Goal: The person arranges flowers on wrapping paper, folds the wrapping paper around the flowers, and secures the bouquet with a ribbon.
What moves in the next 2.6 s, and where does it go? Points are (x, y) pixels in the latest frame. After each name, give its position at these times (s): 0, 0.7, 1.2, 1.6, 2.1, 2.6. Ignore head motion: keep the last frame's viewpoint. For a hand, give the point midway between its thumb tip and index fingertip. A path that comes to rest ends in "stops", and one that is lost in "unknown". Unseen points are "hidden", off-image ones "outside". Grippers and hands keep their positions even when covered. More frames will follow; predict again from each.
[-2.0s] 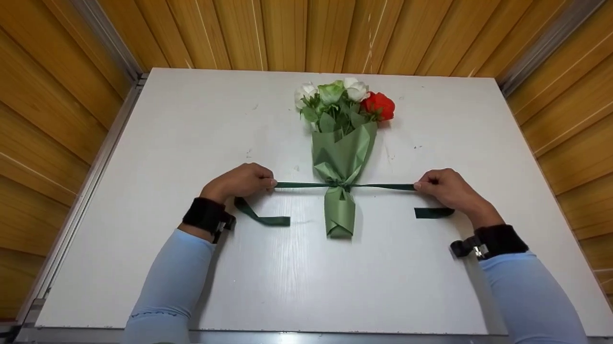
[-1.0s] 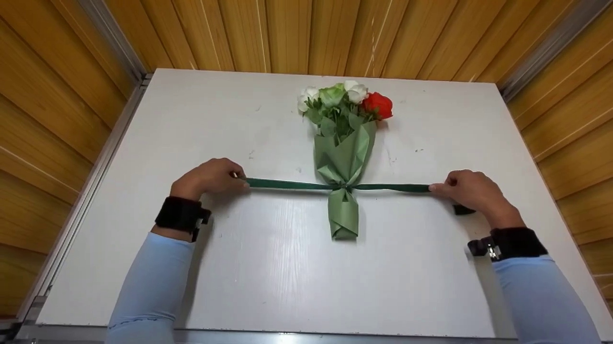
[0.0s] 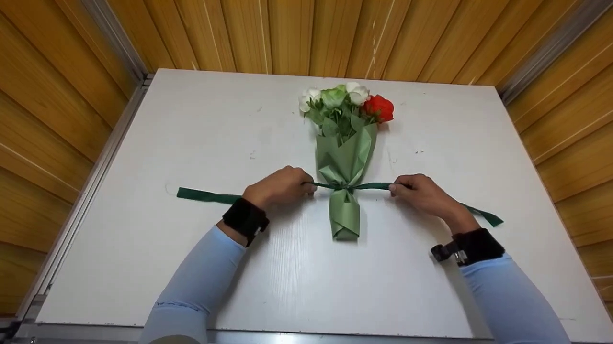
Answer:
left hand: (318, 197) (305, 194) (316, 177) (326, 179) (329, 181) (334, 184)
right hand: (397, 196) (401, 195) (417, 188) (421, 184) (417, 157) (376, 120)

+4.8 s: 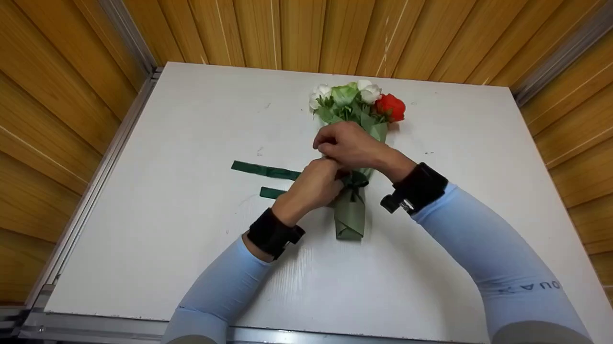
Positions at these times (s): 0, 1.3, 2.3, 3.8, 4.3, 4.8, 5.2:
left hand: (343, 184) (316, 176) (322, 192) (389, 239) (343, 183) (354, 178) (352, 182)
right hand: (323, 151) (349, 180) (353, 176) (352, 176) (350, 177) (353, 175) (358, 196)

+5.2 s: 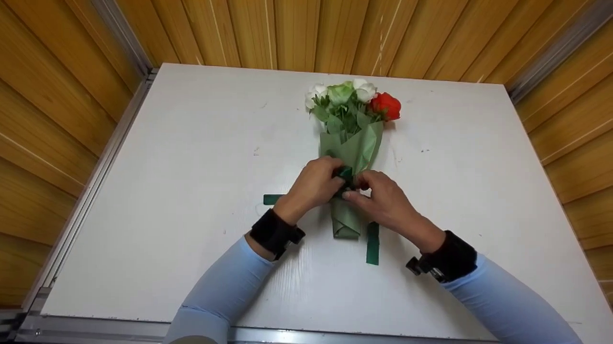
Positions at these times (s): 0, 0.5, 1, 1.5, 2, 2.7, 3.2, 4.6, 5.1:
right hand: (355, 194) (360, 205) (373, 204) (368, 191) (358, 181) (362, 180) stops

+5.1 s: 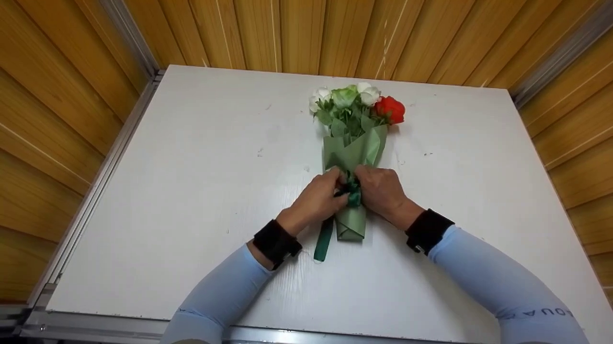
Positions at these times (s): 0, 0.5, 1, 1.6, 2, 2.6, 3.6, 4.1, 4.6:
left hand: (351, 193) (350, 172) (350, 178) (348, 181) (339, 183) (325, 184) (324, 180) (324, 182) (328, 186)
right hand: (366, 181) (366, 179) (373, 178) (372, 202) (382, 194) (392, 190) (394, 182) (388, 197) (388, 210)

